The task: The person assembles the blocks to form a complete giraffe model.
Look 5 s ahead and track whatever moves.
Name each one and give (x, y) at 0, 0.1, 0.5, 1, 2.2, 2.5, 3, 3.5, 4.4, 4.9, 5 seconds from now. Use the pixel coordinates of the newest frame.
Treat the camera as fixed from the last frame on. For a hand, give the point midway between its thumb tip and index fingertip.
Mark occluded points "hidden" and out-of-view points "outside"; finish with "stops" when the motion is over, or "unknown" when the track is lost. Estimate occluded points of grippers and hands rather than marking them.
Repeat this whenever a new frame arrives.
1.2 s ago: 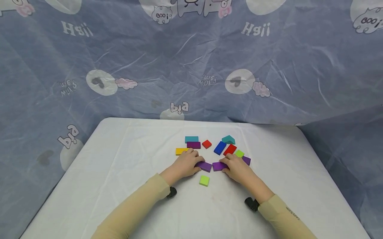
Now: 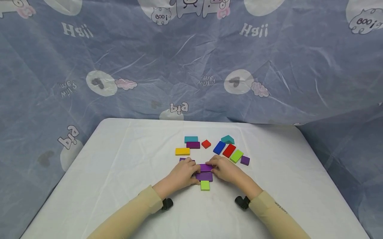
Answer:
red rectangular block: hidden hidden hidden hidden (235, 174) (226, 177) (221, 178) stops
lime green rectangular block: (236, 156) (236, 156) (236, 156) (236, 156) (236, 156) (236, 156) (236, 156) (236, 156) (236, 159) (226, 163) (224, 165)
right hand: (213, 168) (213, 168) (213, 172) (212, 175) (239, 177) (230, 180) (225, 179) (225, 176) (240, 159) (232, 166) (229, 167)

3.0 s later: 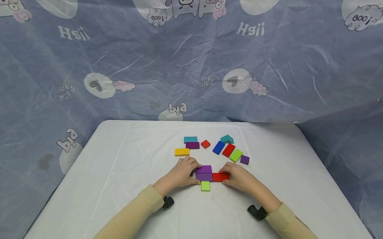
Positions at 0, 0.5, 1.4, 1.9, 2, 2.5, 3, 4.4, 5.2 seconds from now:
lime green rectangular block: (236, 155) (236, 155) (235, 158) (226, 163) (223, 164) (219, 169) stops
left hand: (205, 175) (205, 176) (205, 176) (205, 176) (205, 176) (205, 175) (205, 175) (197, 164) (196, 172)
right hand: (224, 179) (224, 175) (240, 158) (231, 165) (229, 166) (224, 169) (223, 176) stops

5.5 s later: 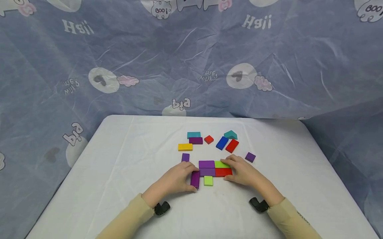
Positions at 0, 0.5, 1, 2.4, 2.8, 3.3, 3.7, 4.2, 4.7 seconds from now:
dark plum rectangular block: (195, 180) (196, 190) (198, 189) (204, 185) stops
lime green square block: (208, 181) (208, 181) (208, 181) (208, 181) (212, 181) (214, 182) (217, 184) (204, 202) (203, 205)
left hand: (202, 181) (202, 193) (201, 191) (209, 185) (218, 182) (220, 185) (225, 187) (212, 205) (207, 209)

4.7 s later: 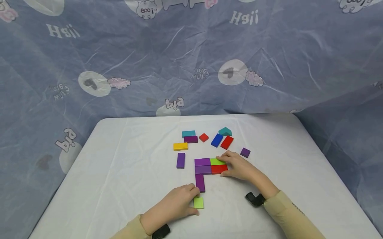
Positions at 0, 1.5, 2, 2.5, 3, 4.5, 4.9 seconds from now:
left hand: (203, 206) (204, 198) (207, 169) stops

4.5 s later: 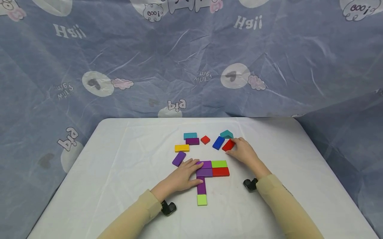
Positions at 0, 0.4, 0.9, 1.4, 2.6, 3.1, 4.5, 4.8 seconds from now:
red rectangular block: (229, 145) (229, 152) (225, 181) (226, 186) stops
right hand: (234, 146) (234, 152) (229, 181) (230, 188) (229, 170) (229, 171) (252, 157) (251, 157)

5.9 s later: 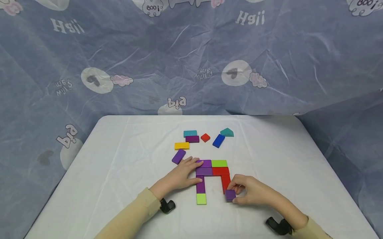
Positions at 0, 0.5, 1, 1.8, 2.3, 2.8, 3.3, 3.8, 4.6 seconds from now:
blue rectangular block: (218, 141) (218, 141) (218, 141) (218, 141) (218, 141) (218, 141) (218, 141) (219, 141) (233, 154)
right hand: (236, 196) (235, 202) (234, 201) (234, 184) (231, 157) (229, 146) (225, 142) (225, 141) (238, 155)

